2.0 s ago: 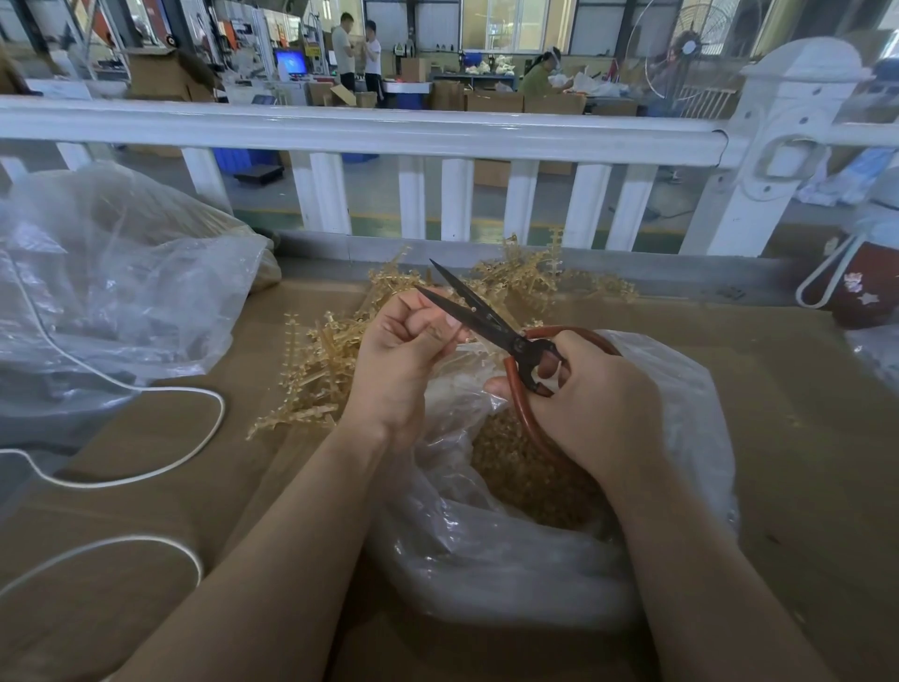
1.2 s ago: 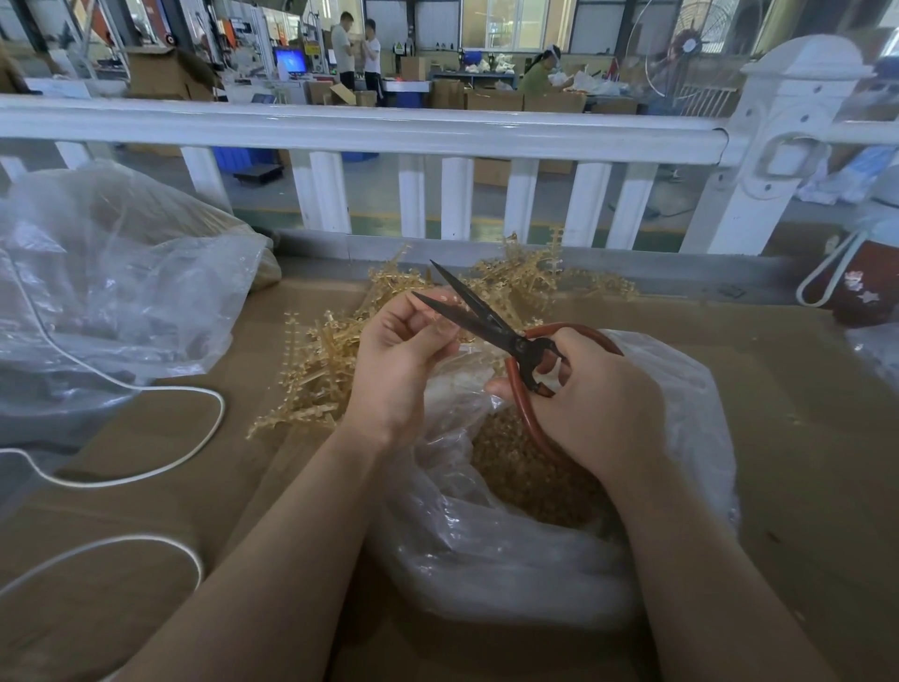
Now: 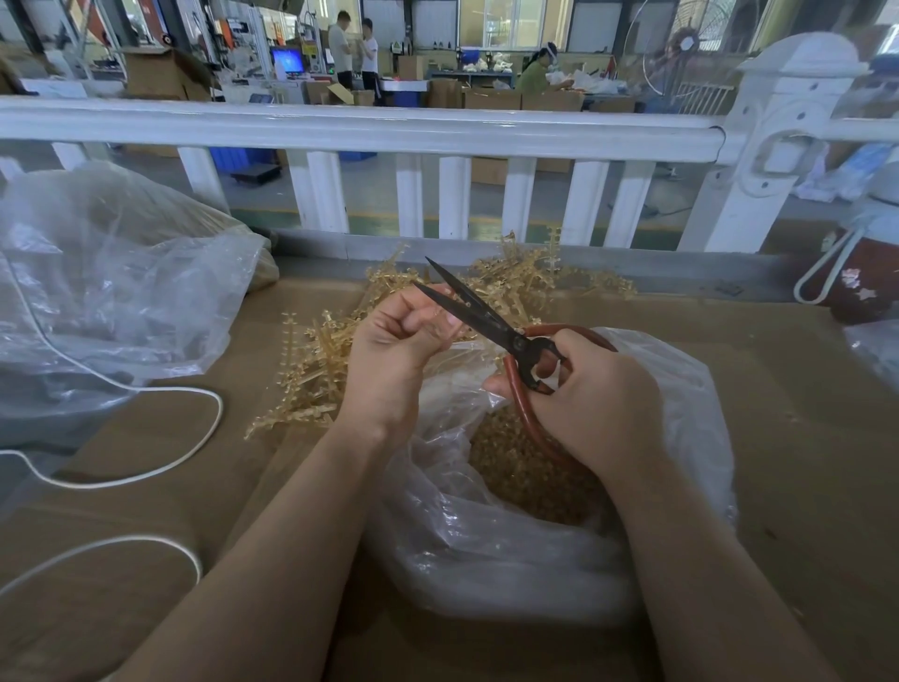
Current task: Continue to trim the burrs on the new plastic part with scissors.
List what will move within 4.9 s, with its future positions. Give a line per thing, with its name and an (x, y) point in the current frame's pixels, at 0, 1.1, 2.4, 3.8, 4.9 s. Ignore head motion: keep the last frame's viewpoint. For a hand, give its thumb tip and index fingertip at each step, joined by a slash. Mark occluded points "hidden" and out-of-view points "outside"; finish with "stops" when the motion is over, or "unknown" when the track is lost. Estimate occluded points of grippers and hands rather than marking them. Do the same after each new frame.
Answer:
scissors with red-brown handles: (517, 346) (515, 344) (518, 347) (517, 348) (552, 316)
golden branched plastic part: (452, 322) (455, 333) (458, 347) (462, 345) (473, 348)
left hand: (458, 323)/(453, 313) (449, 317)/(450, 320) (452, 315)/(463, 322) (447, 322)/(464, 322) (443, 311)/(450, 301)
right hand: (490, 372)/(529, 368) (487, 373)/(535, 373) (492, 368)/(541, 378) (491, 373)/(539, 384) (515, 342)/(522, 353)

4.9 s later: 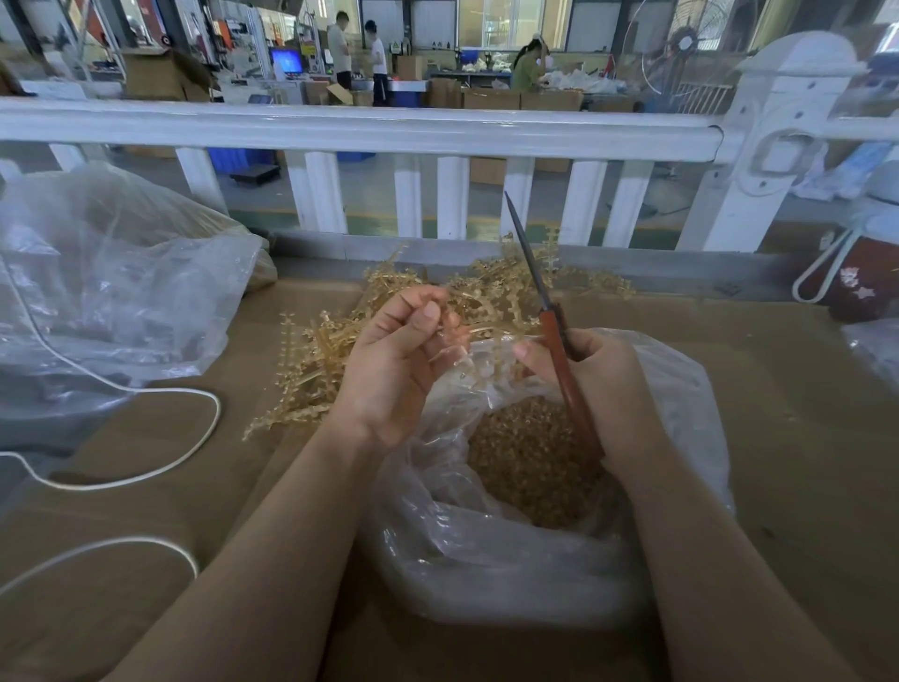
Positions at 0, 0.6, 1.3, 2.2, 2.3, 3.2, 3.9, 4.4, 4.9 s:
scissors with red-brown handles: (549, 315) (579, 298) (582, 298) (558, 303) (550, 305) (570, 299) (550, 309) (544, 309) (535, 320)
golden branched plastic part: (471, 347) (498, 346) (491, 285) (504, 331) (500, 334) (487, 315) (476, 327) (477, 328) (436, 306)
left hand: (440, 311)/(447, 301) (474, 354)/(475, 335) (491, 339)/(501, 333) (513, 347)/(519, 349) (508, 339)/(516, 341) (509, 347)/(479, 302) (515, 359)/(490, 371) (515, 370)/(515, 367) (461, 314)/(473, 326)
right hand: (513, 342)/(520, 353) (534, 337)/(543, 330) (548, 325)/(539, 331) (514, 334)/(516, 339) (509, 338)/(509, 344) (522, 350)/(529, 347) (507, 356)/(511, 352) (506, 356)/(512, 351) (496, 350)/(516, 348)

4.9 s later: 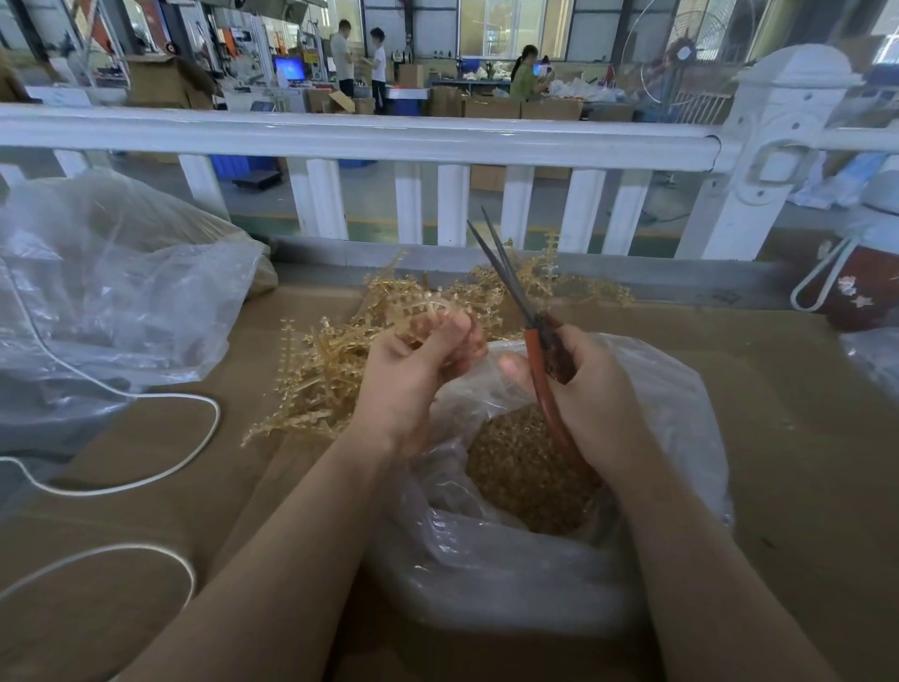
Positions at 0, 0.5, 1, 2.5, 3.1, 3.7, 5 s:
scissors with red-brown handles: (535, 326) (517, 350) (513, 350) (510, 353) (511, 352) (511, 353) (530, 333)
golden branched plastic part: (437, 312) (427, 312) (423, 309) (411, 314) (414, 316) (415, 319) (446, 344)
left hand: (462, 320)/(473, 333) (455, 319)/(468, 332) (451, 316)/(462, 325) (458, 322)/(462, 324) (456, 328)/(466, 332) (459, 333)/(474, 335) (498, 345)/(497, 339)
right hand: (497, 357)/(516, 354) (480, 385)/(518, 363) (481, 388)/(519, 374) (478, 395)/(519, 381) (479, 392)/(519, 377) (478, 398)/(526, 387) (505, 370)/(506, 383)

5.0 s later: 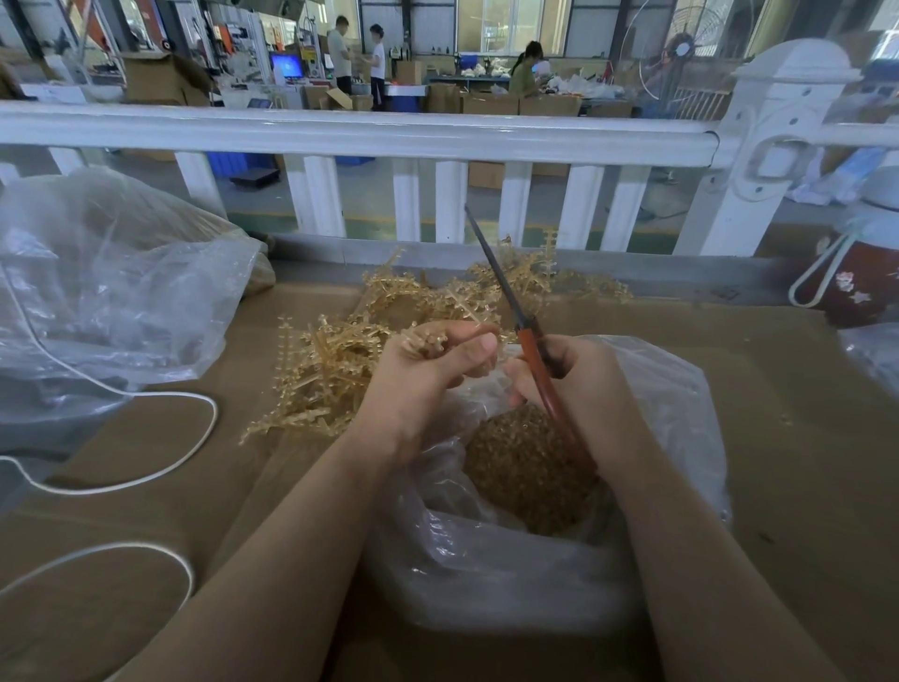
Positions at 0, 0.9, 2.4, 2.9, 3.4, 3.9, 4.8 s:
scissors with red-brown handles: (528, 329) (517, 345) stops
left hand: (497, 341)/(495, 335) (464, 327)/(481, 320) (491, 337)/(477, 332) (455, 323)/(459, 318) (456, 316)/(459, 320) (460, 326)/(470, 320) (459, 322)/(468, 315)
right hand: (504, 366)/(504, 379) (485, 378)/(528, 364) (486, 378)/(525, 369) (487, 377)/(522, 370) (484, 386)/(514, 372) (483, 382)/(523, 366) (487, 380)/(523, 372)

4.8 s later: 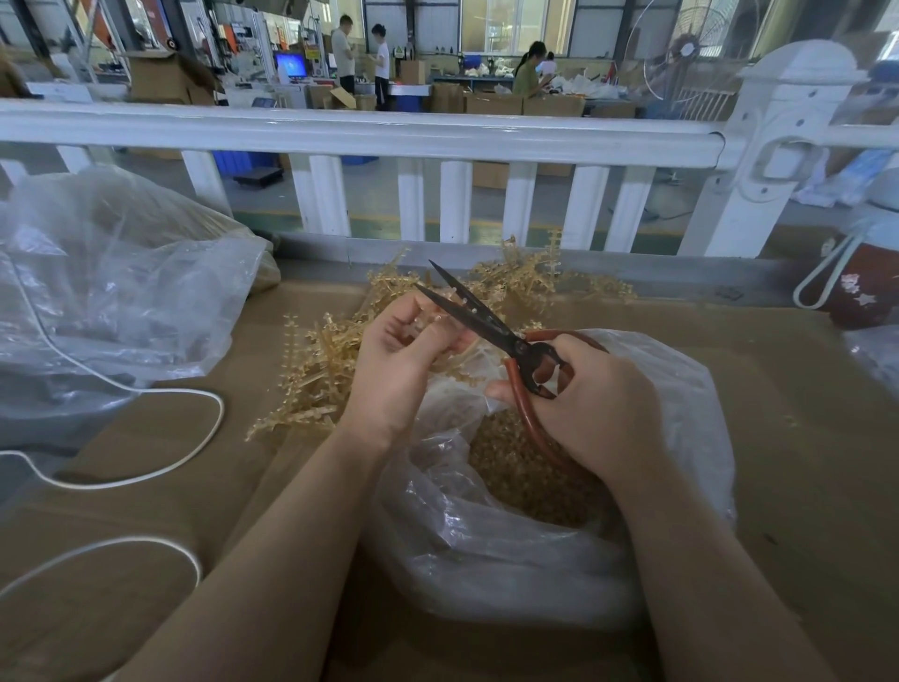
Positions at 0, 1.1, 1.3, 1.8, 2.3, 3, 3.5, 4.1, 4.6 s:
scissors with red-brown handles: (517, 347) (518, 349) (514, 349) (514, 350) (514, 350) (516, 342) (563, 310) (555, 312) (549, 315)
golden branched plastic part: (449, 342) (455, 346) (454, 346) (461, 353) (460, 354) (471, 352) (488, 347) (487, 334) (469, 315)
left hand: (463, 323)/(472, 316) (462, 325)/(476, 319) (458, 325)/(473, 320) (465, 336)/(481, 326) (457, 335)/(475, 327) (481, 344)/(489, 344) (501, 373)/(495, 361) (507, 371)/(510, 355) (486, 343)/(484, 341)
right hand: (491, 380)/(526, 373) (488, 379)/(529, 372) (488, 381)/(524, 372) (487, 383)/(524, 370) (490, 377)/(522, 369) (489, 371)/(502, 373) (519, 338)/(526, 342) (511, 354)/(518, 350) (508, 347)/(523, 343)

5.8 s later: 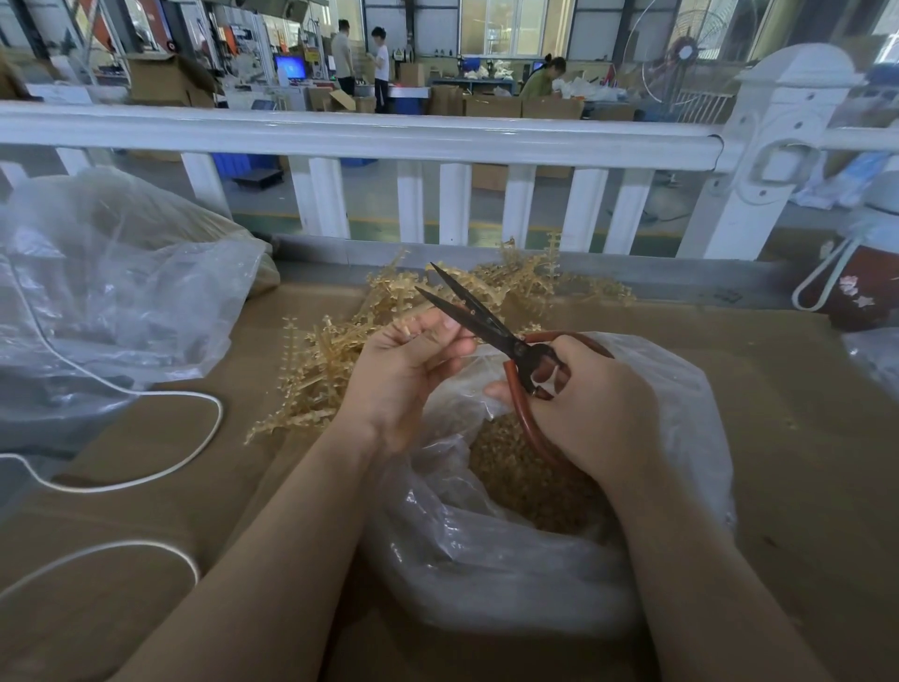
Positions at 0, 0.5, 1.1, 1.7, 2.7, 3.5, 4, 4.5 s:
scissors with red-brown handles: (518, 350) (518, 349) (519, 349) (520, 350) (515, 350) (527, 332) (522, 342) (514, 349)
golden branched plastic part: (433, 309) (431, 303) (436, 302) (436, 301) (440, 301) (471, 319) (436, 306) (428, 305)
left hand: (455, 322)/(462, 325) (455, 319)/(463, 320) (466, 331)/(462, 338) (465, 329)/(469, 331) (464, 328)/(471, 326) (500, 354)/(498, 356) (461, 323)/(468, 338) (451, 330)/(459, 335)
right hand: (490, 379)/(527, 370) (487, 382)/(527, 370) (488, 377)/(543, 382) (490, 377)/(541, 381) (486, 380)/(522, 373) (497, 360)/(506, 358) (482, 378)/(520, 358) (480, 383)/(528, 369)

